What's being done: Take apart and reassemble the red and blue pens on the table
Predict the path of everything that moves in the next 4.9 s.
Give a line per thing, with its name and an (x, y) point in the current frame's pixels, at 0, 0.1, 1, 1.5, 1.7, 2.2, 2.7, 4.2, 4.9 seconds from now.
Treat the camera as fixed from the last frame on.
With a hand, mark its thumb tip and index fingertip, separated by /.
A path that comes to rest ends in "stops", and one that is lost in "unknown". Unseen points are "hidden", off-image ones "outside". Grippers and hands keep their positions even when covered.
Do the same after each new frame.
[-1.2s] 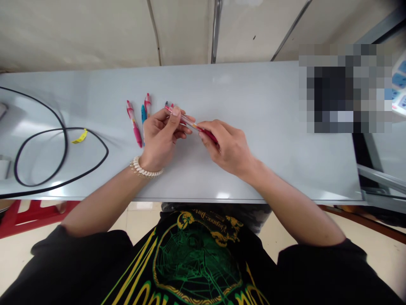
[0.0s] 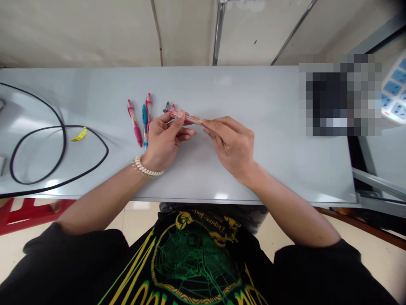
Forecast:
left hand: (187, 107)/(188, 117) (187, 108)/(188, 117) (183, 106)/(184, 115) (183, 107)/(185, 115) (179, 103)/(182, 112) stops
right hand: (210, 126)/(198, 124) (211, 126)/(199, 124) (205, 127)/(208, 120) (204, 126)/(208, 117) (200, 130)/(210, 118) (204, 126)/(208, 121) (202, 128)/(202, 134) (195, 131)/(202, 147) (193, 134)/(207, 147)

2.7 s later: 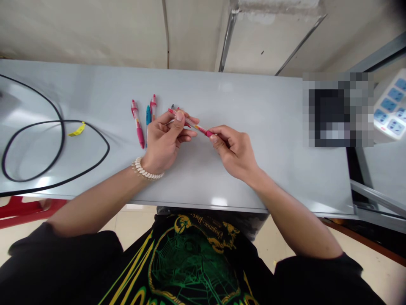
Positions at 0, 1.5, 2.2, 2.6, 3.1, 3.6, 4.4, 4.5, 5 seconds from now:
left hand: (186, 108)/(188, 119) (188, 109)/(192, 122) (188, 109)/(191, 122) (189, 111)/(191, 122) (191, 113)/(193, 124) stops
right hand: (208, 133)/(206, 138) (201, 137)/(206, 152) (199, 139)/(211, 153) (199, 142)/(211, 154) (198, 146)/(211, 156) (199, 147)/(208, 157) (198, 148)/(210, 156) (198, 148)/(210, 156) (199, 144)/(207, 154)

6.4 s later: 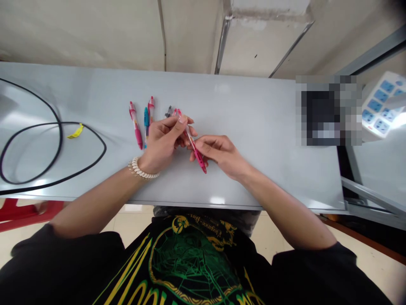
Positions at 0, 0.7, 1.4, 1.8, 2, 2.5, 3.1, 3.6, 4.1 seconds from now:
red pen: (193, 144) (196, 136) (183, 142) stops
red pen: (136, 125) (140, 120) (143, 116) (150, 121) (154, 127) (153, 130) stops
blue pen: (147, 127) (147, 127) (148, 131) (152, 134) (156, 135) (162, 137) stops
bunch of red and blue pens: hidden (163, 132) (163, 132) (163, 132) (166, 132) (172, 134) stops
left hand: (189, 114)/(194, 125) (150, 102)/(149, 100) (151, 127)/(139, 113) (157, 130)/(148, 118) (154, 129)/(150, 120) (159, 129)/(154, 124) (163, 158)/(158, 152) (159, 155)/(158, 154) (156, 154)/(156, 158)
right hand: (193, 140)/(191, 155) (194, 144)/(199, 137) (194, 149)/(194, 137) (193, 152)/(192, 143) (193, 152)/(192, 144) (193, 153)/(191, 146) (192, 154)/(190, 149) stops

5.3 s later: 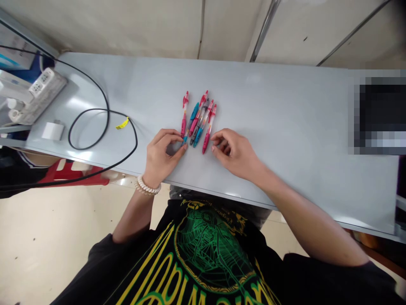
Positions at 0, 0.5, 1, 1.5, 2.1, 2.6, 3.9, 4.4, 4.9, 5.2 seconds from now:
bunch of red and blue pens: (200, 122) (200, 122) (200, 122) (205, 123) (205, 123) (205, 123) (219, 121) (231, 111) (253, 128) (274, 122)
left hand: (185, 144)/(184, 141) (183, 142)/(184, 140) (182, 143)/(185, 143) (182, 142)/(181, 139) (182, 141)/(182, 141) (178, 140)/(182, 142) (211, 138)/(210, 116) (225, 131)/(223, 122) unknown
right hand: (214, 148)/(212, 144) (213, 148)/(212, 144) (214, 149)/(211, 146) (214, 150)/(212, 146) (215, 150)/(212, 147) (214, 150)/(212, 148) (220, 146)/(219, 142) (222, 137)/(230, 125) (232, 119)/(231, 129) (273, 98)/(264, 119)

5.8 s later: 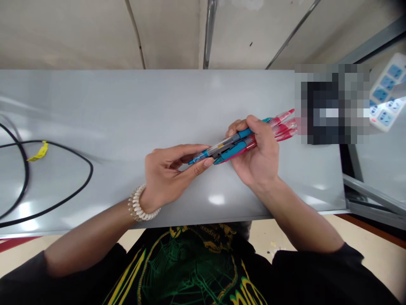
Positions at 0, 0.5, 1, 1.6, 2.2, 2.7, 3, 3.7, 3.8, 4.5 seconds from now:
left hand: (215, 160)/(213, 149) (212, 157)/(207, 145) (210, 156)/(204, 141) (211, 155)/(203, 143) (209, 154)/(200, 149) (208, 155)/(201, 150) (207, 154)/(198, 156) (207, 153)/(200, 143) (207, 153)/(200, 144) (204, 152)/(198, 145)
right hand: (248, 112)/(234, 130) (242, 115)/(236, 129) (247, 110)/(233, 127) (258, 106)/(248, 125) (259, 108)/(248, 126) (259, 110)/(247, 127) (259, 111)/(247, 127) (262, 116)/(249, 131) (262, 117)/(249, 131) (257, 119)/(246, 132)

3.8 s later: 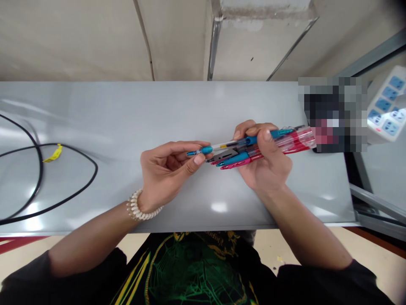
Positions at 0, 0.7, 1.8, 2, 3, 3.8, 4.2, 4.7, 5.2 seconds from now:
bunch of red and blue pens: (251, 147) (250, 147) (222, 167) (216, 165) (215, 174) (201, 163) (196, 159) (200, 150) (201, 150)
left hand: (210, 159)/(203, 150) (206, 158)/(201, 151) (217, 178)/(216, 161) (220, 176)/(218, 155) (219, 180)/(218, 167) unknown
right hand: (262, 126)/(250, 138) (257, 128)/(247, 139) (200, 163)/(203, 167) (191, 166)/(196, 167) (195, 170)/(194, 169) unknown

